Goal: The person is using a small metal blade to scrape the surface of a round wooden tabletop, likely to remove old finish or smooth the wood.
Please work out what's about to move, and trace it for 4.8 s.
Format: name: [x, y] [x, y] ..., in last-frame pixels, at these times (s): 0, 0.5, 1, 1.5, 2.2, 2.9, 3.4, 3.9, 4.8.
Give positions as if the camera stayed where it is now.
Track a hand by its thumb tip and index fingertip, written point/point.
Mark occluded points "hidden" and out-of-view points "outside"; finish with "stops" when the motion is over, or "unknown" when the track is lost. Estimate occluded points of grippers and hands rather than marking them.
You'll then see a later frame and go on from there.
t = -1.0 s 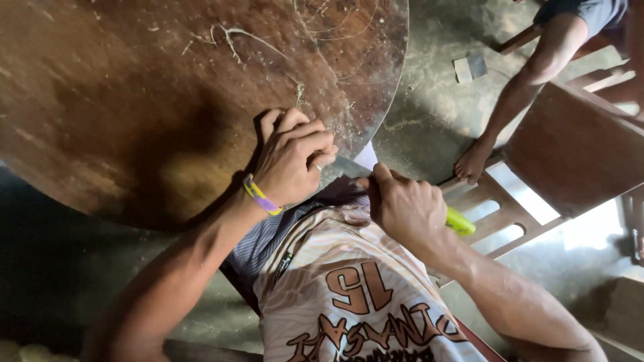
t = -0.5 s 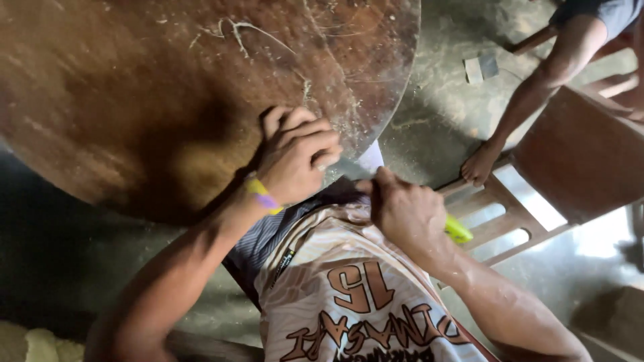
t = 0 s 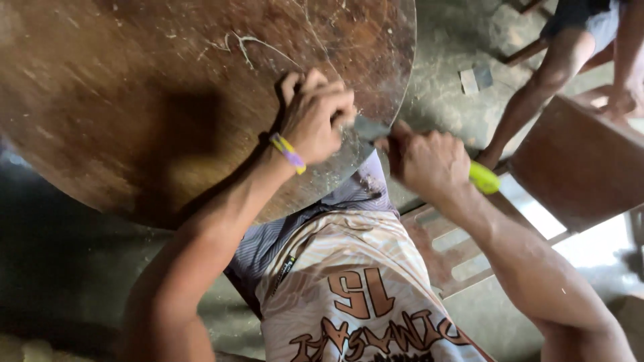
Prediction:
knife with lime-green handle: [418, 152] [413, 180] [405, 194] [412, 177] [415, 158] [405, 190] [506, 144] [554, 221] [424, 171]
left hand: [331, 120]/[336, 125] [338, 141]/[329, 146] [335, 145]/[327, 154] [338, 135]/[333, 142] [338, 128]/[332, 137] [342, 149]/[332, 158] [340, 165]/[322, 111] [376, 204]/[375, 177] [350, 146]/[349, 154]
right hand: [382, 142]/[398, 138] [378, 166]/[394, 167] [385, 179]/[389, 174] [402, 170]/[397, 162] [392, 159]/[393, 146] [380, 188]/[396, 189] [495, 126]/[498, 159] [530, 180]/[540, 182] [389, 164]/[412, 163]

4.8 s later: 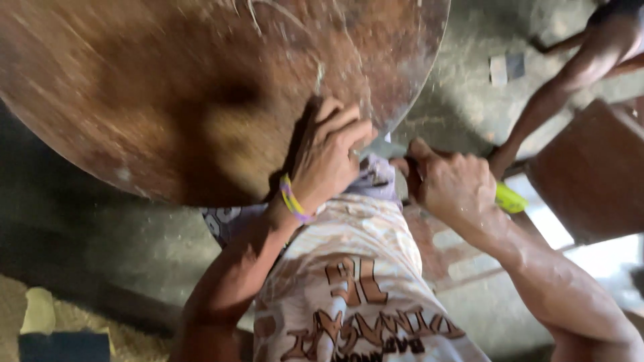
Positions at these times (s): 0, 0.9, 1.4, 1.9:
knife with lime-green handle: [438, 172] [471, 146] [432, 124] [414, 155]
left hand: [362, 137]/[360, 146] [266, 124]/[251, 98] [297, 54]/[316, 22] [260, 21]/outside
right hand: [402, 160]/[426, 162] [445, 140]/[473, 157] [388, 118]/[403, 111] [387, 138]/[408, 140]

